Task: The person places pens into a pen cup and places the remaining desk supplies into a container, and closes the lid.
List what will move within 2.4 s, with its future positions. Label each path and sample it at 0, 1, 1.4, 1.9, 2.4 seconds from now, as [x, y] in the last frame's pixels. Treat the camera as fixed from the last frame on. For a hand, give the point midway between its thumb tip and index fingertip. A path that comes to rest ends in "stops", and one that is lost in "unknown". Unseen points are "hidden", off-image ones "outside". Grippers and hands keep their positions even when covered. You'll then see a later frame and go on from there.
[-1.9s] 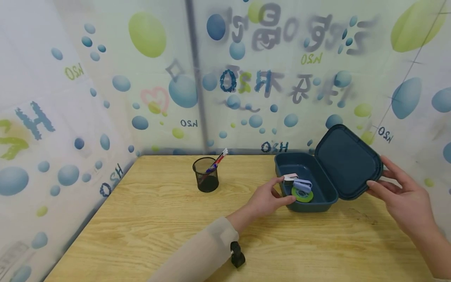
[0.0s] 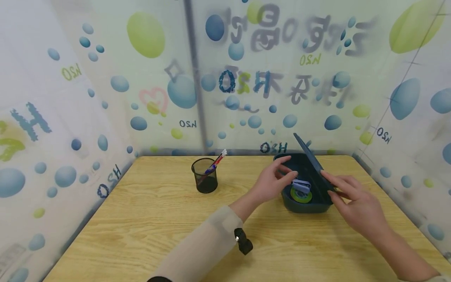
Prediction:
dark blue container lid: [314, 162] [310, 169] [308, 172] [307, 176] hidden
left hand: [291, 164] [296, 161] [290, 166] [286, 172] unknown
right hand: [322, 184] [311, 190] [318, 191] [330, 188] unknown

